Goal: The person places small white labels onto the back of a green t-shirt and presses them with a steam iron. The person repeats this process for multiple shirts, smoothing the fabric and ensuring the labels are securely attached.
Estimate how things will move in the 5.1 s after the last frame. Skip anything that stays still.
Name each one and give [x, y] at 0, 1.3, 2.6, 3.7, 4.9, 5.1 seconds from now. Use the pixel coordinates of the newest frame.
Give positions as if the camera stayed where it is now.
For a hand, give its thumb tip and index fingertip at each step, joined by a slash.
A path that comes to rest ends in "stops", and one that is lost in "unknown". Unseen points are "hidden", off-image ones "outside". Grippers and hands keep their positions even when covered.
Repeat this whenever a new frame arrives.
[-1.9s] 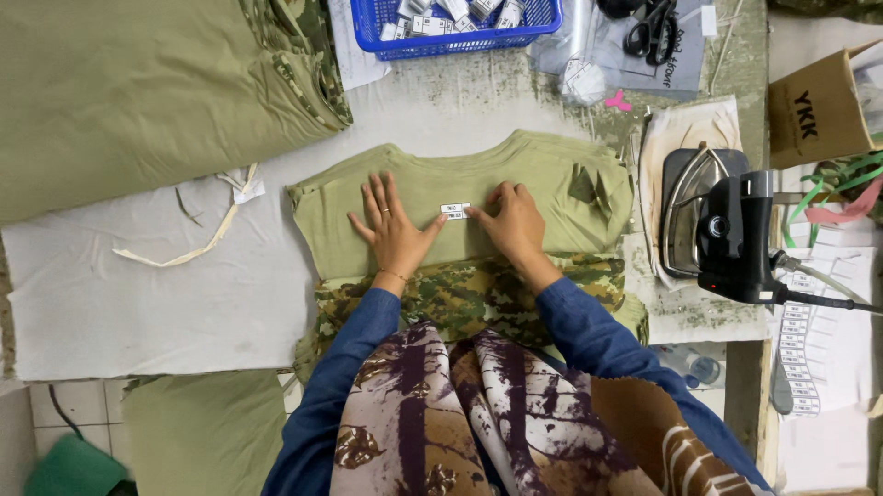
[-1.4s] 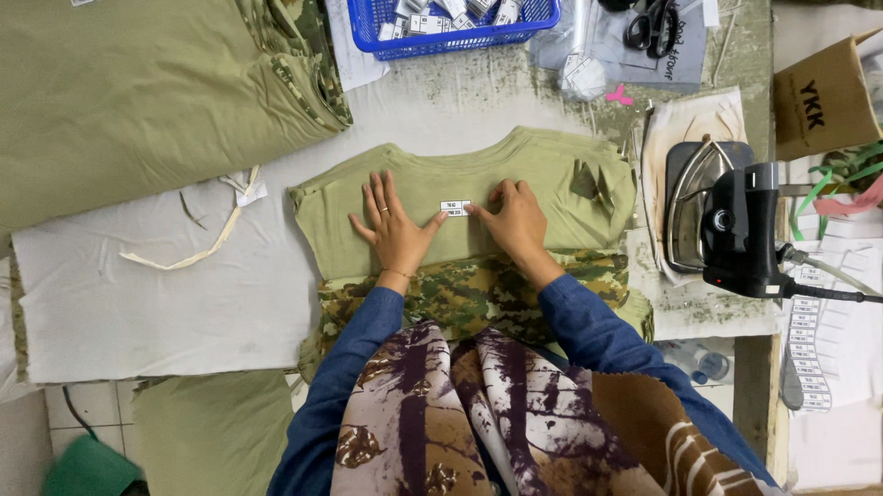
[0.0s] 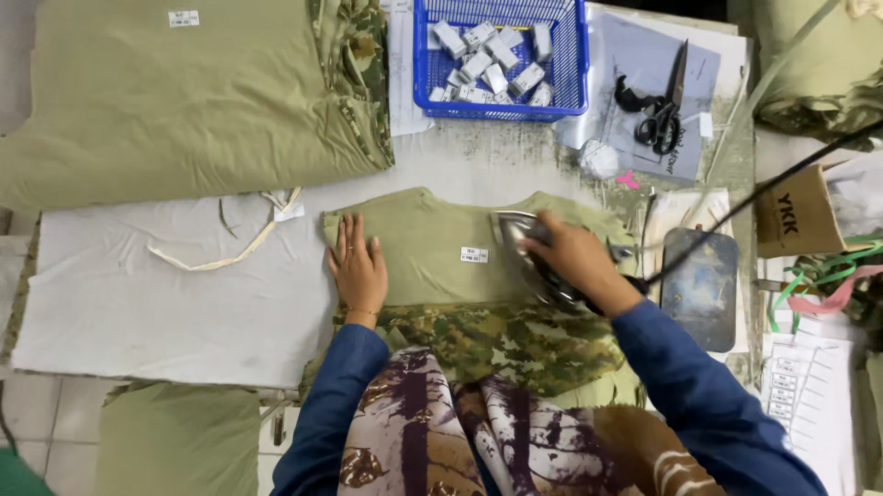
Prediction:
black steam iron: [555, 265] [724, 302] stops
green t-shirt with camouflage sleeves: hidden [482, 342] [495, 258] [495, 258] [480, 265] [481, 264]
small white label: hidden hidden [604, 161] [483, 266] [463, 270] [464, 265]
left hand: [374, 239]/[359, 217] [421, 332]/[423, 317] [433, 241]/[425, 205] [472, 248]/[474, 239] [455, 258]/[448, 241] [455, 255]/[447, 238]
right hand: [519, 245]/[535, 222] [543, 359]/[537, 337] [597, 166]/[605, 157] [497, 273]/[497, 258] [574, 216]/[584, 207] [535, 224]/[553, 199]

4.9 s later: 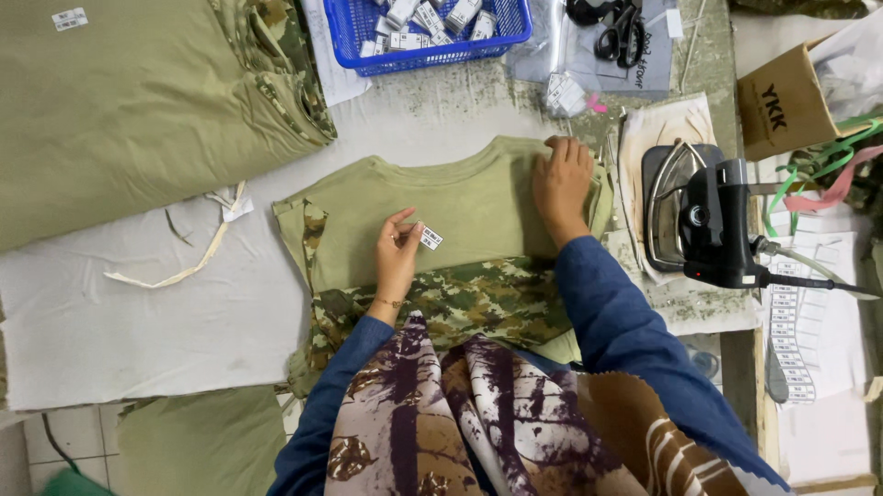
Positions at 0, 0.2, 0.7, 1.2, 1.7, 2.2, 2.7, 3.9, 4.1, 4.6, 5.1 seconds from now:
green t-shirt with camouflage sleeves: hidden hidden hidden hidden hidden hidden hidden hidden hidden [466, 292] [455, 225]
small white label: [429, 237] [429, 232] [441, 225] [441, 223] [444, 216] [444, 215] [444, 216] [444, 216] [444, 216] [444, 216] hidden
left hand: [420, 226]/[411, 209] [420, 222]/[410, 206] [443, 227]/[420, 201] [442, 221]/[423, 193] [430, 225]/[377, 185] [433, 226]/[389, 187] [355, 211]/[327, 184] [353, 243]/[328, 225] [420, 269]/[411, 248] [445, 307]/[442, 291] [353, 207]/[347, 207]
right hand: [541, 157]/[549, 144] [500, 173]/[514, 142] [445, 223]/[448, 214] [456, 223]/[454, 212] [461, 215]/[478, 200] [460, 218]/[478, 203] [716, 157]/[740, 163] [719, 163]/[747, 167] [625, 195]/[662, 166] [485, 317]/[488, 292] [555, 169]/[560, 170]

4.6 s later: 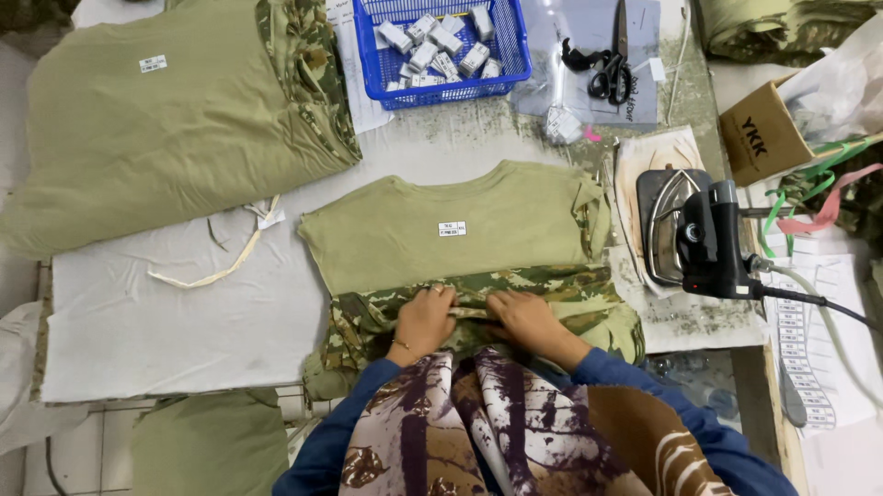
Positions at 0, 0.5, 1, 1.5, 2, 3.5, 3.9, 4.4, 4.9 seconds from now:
green t-shirt with camouflage sleeves: [472, 310] [462, 245] stops
small white label: hidden hidden hidden hidden hidden hidden [577, 116] [472, 213] [450, 228]
left hand: [452, 319]/[449, 304] [370, 221]/[365, 223] [374, 204]/[366, 203] [391, 210]/[370, 217] [407, 218]/[395, 209] [416, 219]/[398, 188] [422, 219]/[404, 189] [475, 221]/[469, 216] [467, 229]/[463, 218]
right hand: [491, 331]/[493, 307] [552, 194]/[557, 196] [545, 182]/[561, 180] [531, 194]/[533, 186] [527, 210]/[531, 197] [582, 133]/[570, 128] [587, 120]/[587, 116] [487, 216]/[485, 208] [543, 158]/[548, 153]

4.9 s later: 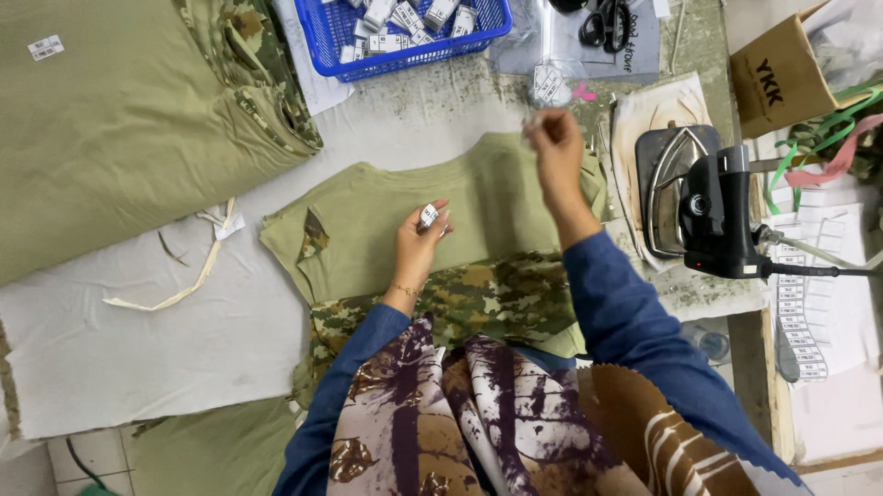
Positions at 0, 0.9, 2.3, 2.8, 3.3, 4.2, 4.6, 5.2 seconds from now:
black steam iron: [708, 208] [708, 208] [545, 199] [536, 205] [711, 195] [716, 206] stops
green t-shirt with camouflage sleeves: hidden hidden hidden hidden hidden [454, 255] [442, 234] [442, 229]
left hand: [447, 214]/[442, 201] [424, 225]/[377, 191] [328, 225]/[309, 201] [318, 226]/[297, 203] [345, 232]/[316, 202] [346, 263]/[344, 254] [340, 196]/[330, 196] [384, 225]/[361, 191]
right hand: [528, 126]/[534, 121] [451, 219]/[465, 199] [528, 194]/[533, 164] [501, 190]/[513, 161] [680, 156]/[731, 110] [555, 219]/[544, 199] [529, 157]/[534, 149] [516, 182]/[546, 142]

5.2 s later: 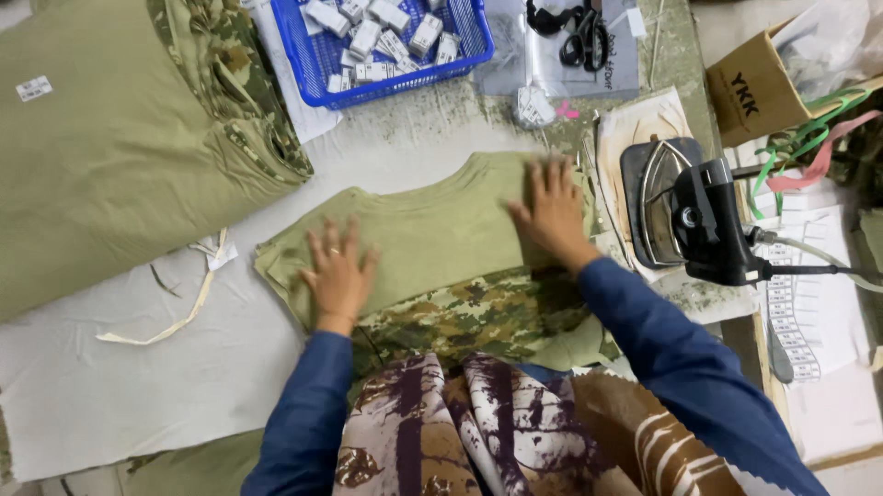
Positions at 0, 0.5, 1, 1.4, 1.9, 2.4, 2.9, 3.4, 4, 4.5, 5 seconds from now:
black steam iron: [701, 216] [701, 216] [701, 216] [701, 216] [701, 216] [701, 216] [579, 214] [503, 227] [685, 211] stops
green t-shirt with camouflage sleeves: hidden hidden hidden hidden hidden hidden hidden hidden hidden [449, 317] [437, 256]
left hand: [376, 250]/[352, 217] [398, 244]/[378, 210] [438, 247]/[429, 251] [424, 248]/[381, 223] [418, 251]/[359, 217] [384, 240]/[346, 217] [328, 244]/[298, 225] [352, 275]/[322, 249] [402, 296]/[387, 276] [433, 325]/[427, 311] [328, 247]/[330, 236]
right hand: [505, 202]/[532, 161] [559, 96]/[553, 95] [447, 238]/[452, 223] [448, 236]/[447, 225] [448, 239]/[464, 225] [552, 190]/[569, 175] [547, 203]/[571, 172] [464, 221]/[485, 185] [583, 213]/[595, 189] [477, 320]/[472, 306] [525, 181]/[530, 176]

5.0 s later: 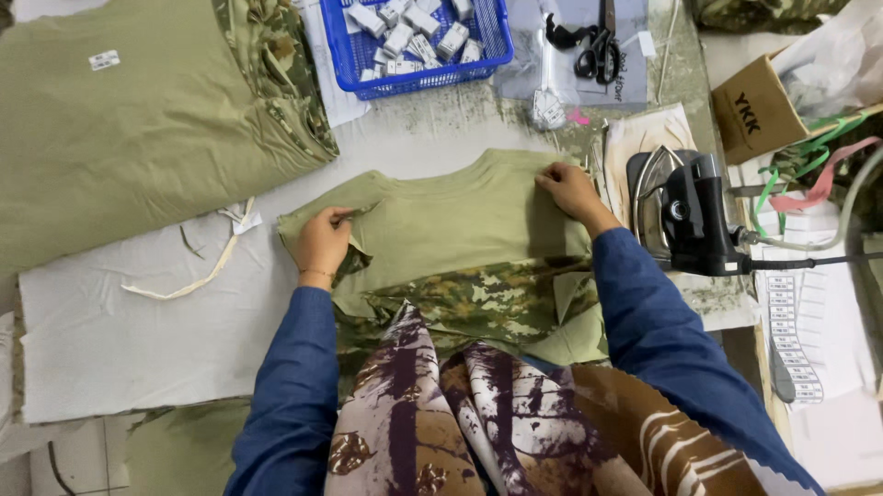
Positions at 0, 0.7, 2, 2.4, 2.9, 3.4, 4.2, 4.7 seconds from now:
black steam iron: [688, 211] [688, 211] [688, 211] [688, 211] [689, 206] [486, 213] [693, 210] [693, 219]
left hand: [347, 220]/[349, 212] [434, 266]/[428, 234] [419, 230]/[374, 201] [428, 232]/[380, 198] [371, 220]/[339, 196] [351, 225]/[329, 206] [342, 227]/[327, 210] [454, 312]/[447, 295]
right hand: [536, 180]/[541, 177] [482, 245]/[485, 213] [456, 227]/[480, 215] [453, 226]/[480, 216] [693, 157]/[726, 155] [453, 237]/[452, 207] [695, 159]/[722, 169] [459, 293]/[462, 291]

